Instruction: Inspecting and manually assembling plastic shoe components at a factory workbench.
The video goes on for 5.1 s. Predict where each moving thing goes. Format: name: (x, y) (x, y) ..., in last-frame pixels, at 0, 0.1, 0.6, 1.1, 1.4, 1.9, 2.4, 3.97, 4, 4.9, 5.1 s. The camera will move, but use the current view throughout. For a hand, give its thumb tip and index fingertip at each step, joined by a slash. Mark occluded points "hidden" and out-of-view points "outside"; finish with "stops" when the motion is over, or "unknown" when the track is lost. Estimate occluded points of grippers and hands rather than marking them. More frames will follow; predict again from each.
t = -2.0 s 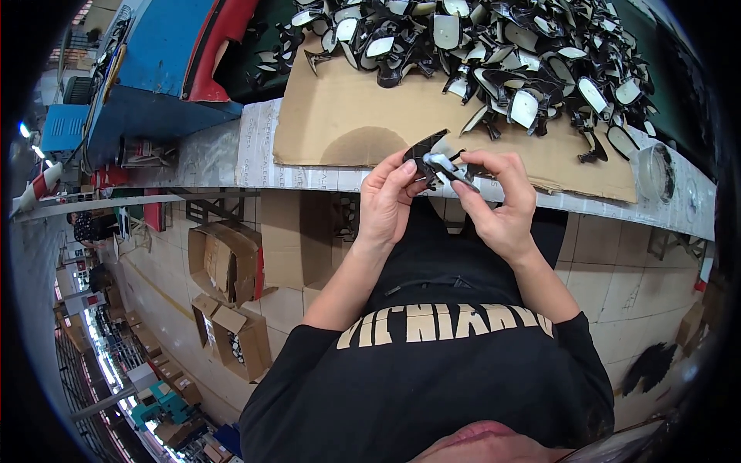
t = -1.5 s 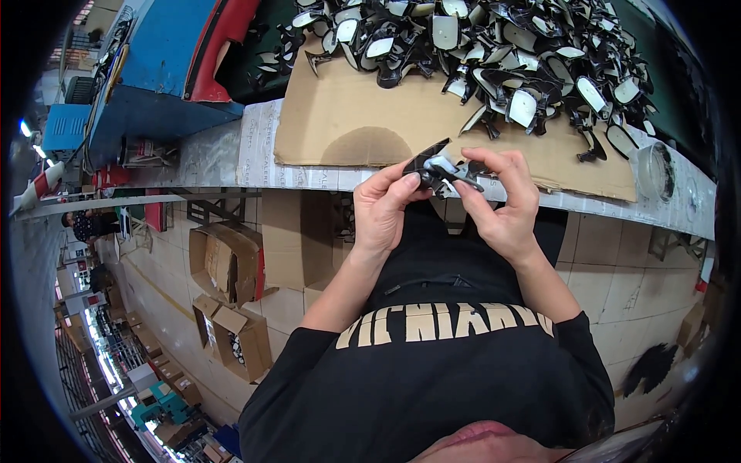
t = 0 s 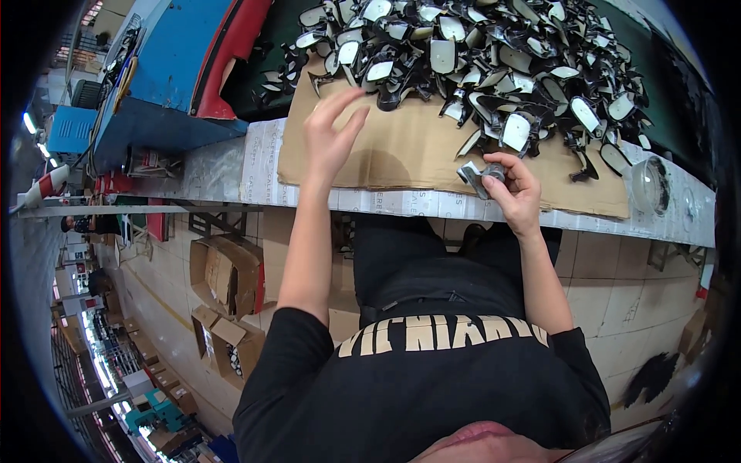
metal scraper tool: (482, 177) (480, 177) (480, 176) (448, 190) (442, 194) (441, 201) (441, 201) (477, 178) (479, 178) (437, 205) (447, 196)
black plastic shoe heel: (379, 72) (379, 72) (359, 114) (412, 181) (413, 191) (413, 189) (416, 197) hidden hidden hidden hidden
black plastic shoe heel: (390, 96) (390, 96) (390, 96) (390, 96) (390, 96) (390, 96) (390, 96) (378, 100) (379, 99) (403, 186) (406, 192)
left hand: (363, 112)/(358, 95) (379, 86)/(374, 68) (356, 110)/(356, 93) (398, 183)/(413, 176) (406, 195)/(416, 172) (398, 200)/(406, 176) (404, 208)/(411, 183) (374, 108)/(365, 101) (376, 105)/(367, 98) (412, 202)/(403, 160) (413, 208)/(405, 165)
right hand: (484, 178)/(486, 158) (484, 179)/(486, 158) (486, 176)/(486, 156) (451, 202)/(459, 175) (449, 206)/(455, 181) (447, 217)/(451, 188) (450, 211)/(453, 183) (485, 179)/(485, 158) (485, 179)/(484, 158) (448, 221)/(448, 192) (453, 212)/(455, 180)

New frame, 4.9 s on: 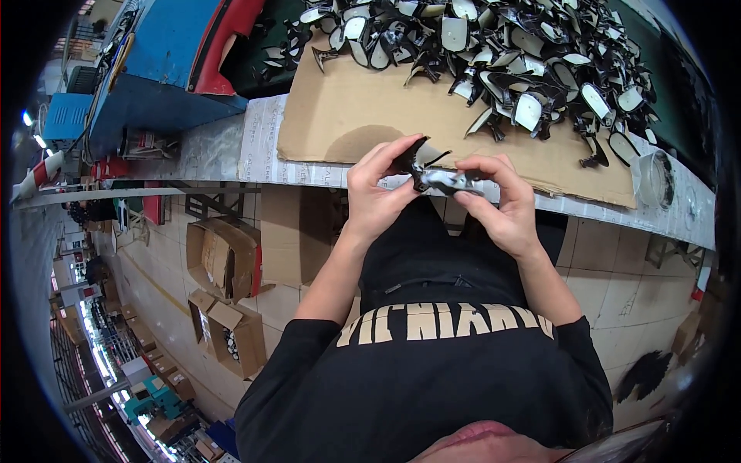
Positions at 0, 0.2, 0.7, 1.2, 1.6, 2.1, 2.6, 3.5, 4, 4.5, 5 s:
metal scraper tool: (449, 182) (460, 173) (450, 168) (461, 169) (472, 154) (478, 156) (489, 154) (485, 158) (476, 146) (453, 164) (455, 155)
black plastic shoe heel: (417, 160) (418, 166) (422, 177) (418, 176) (420, 178) (417, 177) (346, 206) hidden hidden hidden hidden
black plastic shoe heel: (379, 56) (379, 56) (379, 56) (379, 56) (379, 56) (379, 56) (379, 56) (369, 38) (413, 122) (419, 145) (429, 160)
left hand: (421, 179)/(413, 135) (422, 186)/(415, 141) (421, 199)/(421, 152) (423, 199)/(416, 153) (420, 201)/(413, 154) (419, 200)/(410, 155) (342, 226)/(351, 189) (381, 60)/(386, 39) (391, 126)/(405, 112) (403, 151)/(413, 128) (414, 165)/(423, 140)
right hand: (460, 200)/(461, 169) (465, 191)/(469, 157) (456, 180)/(462, 150) (467, 180)/(475, 153) (475, 172)/(482, 146) (480, 162)/(488, 139) (495, 153)/(497, 136) (486, 160)/(492, 143) (478, 155)/(486, 129) (460, 180)/(466, 148) (463, 172)/(471, 140)

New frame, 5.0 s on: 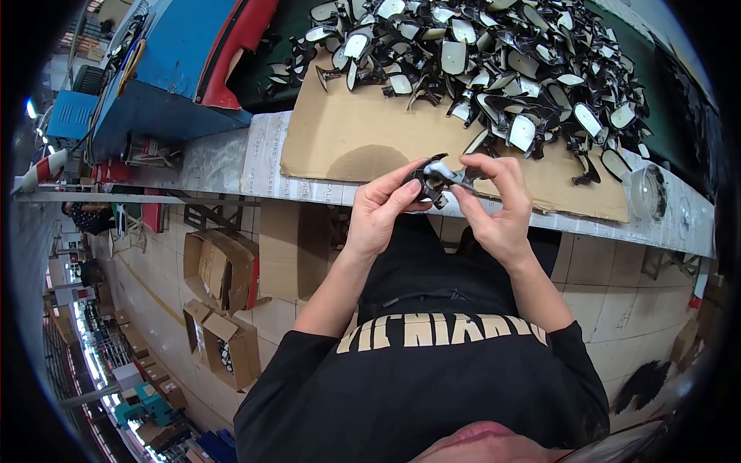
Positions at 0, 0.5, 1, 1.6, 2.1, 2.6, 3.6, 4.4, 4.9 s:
metal scraper tool: (450, 176) (449, 187) (474, 159) (425, 193) (487, 165) (501, 179) (475, 180) (462, 196) (453, 200)
black plastic shoe heel: (426, 181) (419, 178) (392, 177) (402, 184) (320, 231) hidden hidden hidden hidden
black plastic shoe heel: (479, 142) (479, 142) (479, 142) (479, 142) (479, 142) (479, 142) (420, 174) (418, 187) (418, 191)
left hand: (412, 185)/(421, 161) (402, 181)/(413, 159) (366, 181)/(379, 161) (373, 189)/(382, 170) (310, 217)/(313, 211) (472, 151)/(465, 127) (421, 193)/(412, 157) (424, 202)/(423, 179) (418, 205)/(421, 186)
right hand: (458, 191)/(466, 161) (456, 197)/(463, 170) (479, 171)/(487, 149) (434, 203)/(439, 177) (491, 172)/(495, 153) (509, 180)/(505, 161) (481, 186)/(486, 163) (467, 212)/(476, 183) (461, 218)/(466, 188)

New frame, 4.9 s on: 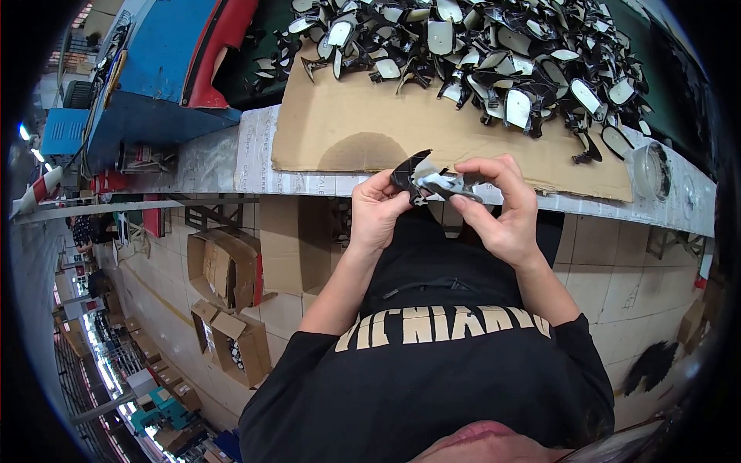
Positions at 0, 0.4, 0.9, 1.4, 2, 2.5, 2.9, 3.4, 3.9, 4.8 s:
metal scraper tool: (448, 185) (449, 169) (445, 176) (485, 146) (482, 157) (481, 158) (458, 155) (438, 185) (446, 162) (467, 148)
black plastic shoe heel: (412, 177) (416, 183) (413, 170) (333, 188) hidden hidden hidden hidden hidden hidden
black plastic shoe heel: (387, 69) (387, 69) (387, 69) (387, 69) (386, 66) (346, 77) (393, 137) (400, 156) (417, 171) (399, 161)
left hand: (414, 192)/(415, 171) (420, 197)/(422, 177) (414, 191)/(418, 170) (327, 204)/(328, 181) (396, 93)/(402, 69) (355, 80)/(340, 70) (361, 142)/(375, 130) (374, 166)/(388, 148) (394, 181)/(405, 165) (369, 170)/(384, 162)
right hand: (458, 203)/(460, 171) (459, 180)/(465, 154) (452, 188)/(458, 163) (487, 150)/(494, 130) (486, 159)/(488, 139) (487, 159)/(488, 140) (463, 167)/(469, 134) (447, 202)/(451, 164) (454, 174)/(460, 143) (469, 157)/(476, 132)

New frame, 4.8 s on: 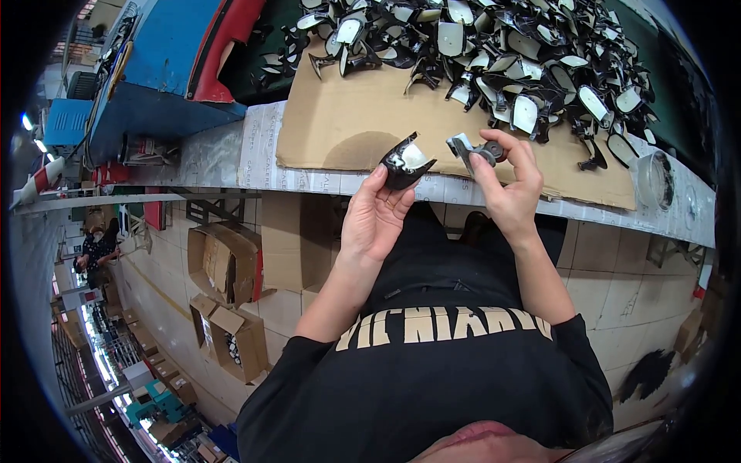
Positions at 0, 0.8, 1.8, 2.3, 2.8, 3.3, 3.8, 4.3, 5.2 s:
metal scraper tool: (474, 152) (497, 156) (499, 144) (492, 140) (492, 140) (492, 140) (491, 153) (441, 185) (446, 172)
black plastic shoe heel: (364, 60) (337, 60) (388, 95) (385, 105) (383, 106) (379, 109) (388, 142) (409, 182) (414, 187)
left hand: (375, 171)/(390, 163) (365, 72)/(352, 54) (385, 91)/(394, 77) (384, 91)/(393, 89) (383, 98)/(393, 92) (380, 91)/(392, 92) (393, 152)/(399, 125) (403, 199)/(408, 166) (411, 198)/(412, 167)
right hand: (476, 160)/(484, 135) (505, 157)/(503, 136) (510, 143)/(504, 122) (502, 139)/(494, 116) (503, 140)/(496, 119) (502, 139)/(495, 118) (498, 160)/(499, 125) (455, 200)/(456, 168) (459, 184)/(462, 155)

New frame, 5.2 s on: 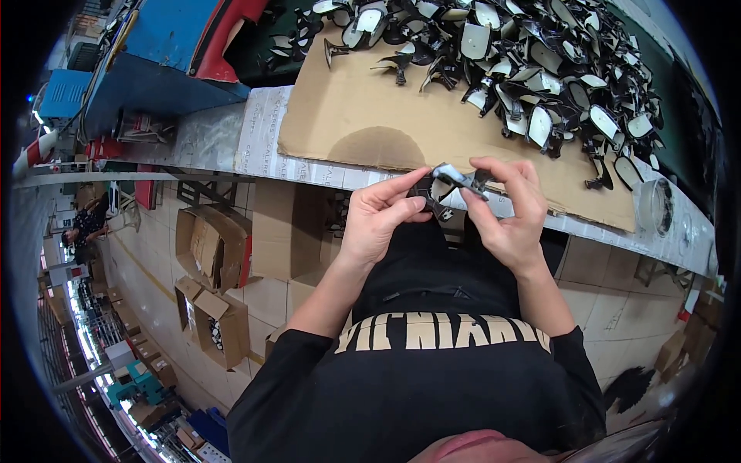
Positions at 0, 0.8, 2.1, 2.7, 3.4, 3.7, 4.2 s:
metal scraper tool: (461, 179) (488, 161) (496, 158) (446, 194) (454, 183) (474, 165) (473, 166)
black plastic shoe heel: (431, 193) (382, 195) hidden hidden hidden hidden hidden
black plastic shoe heel: (395, 66) (395, 66) (364, 121) (419, 183) (424, 185) (421, 190) (419, 178)
left hand: (419, 201)/(423, 169) (356, 204)/(366, 176) (351, 123)/(363, 111) (397, 192)/(412, 164) (410, 199)/(417, 171) (405, 199)/(412, 173) (391, 184)/(406, 169)
right hand: (472, 193)/(480, 163) (492, 171)/(502, 147) (504, 170)/(506, 139) (460, 209)/(466, 181) (462, 197)/(471, 163) (479, 182)/(491, 149) (477, 180)/(487, 154)

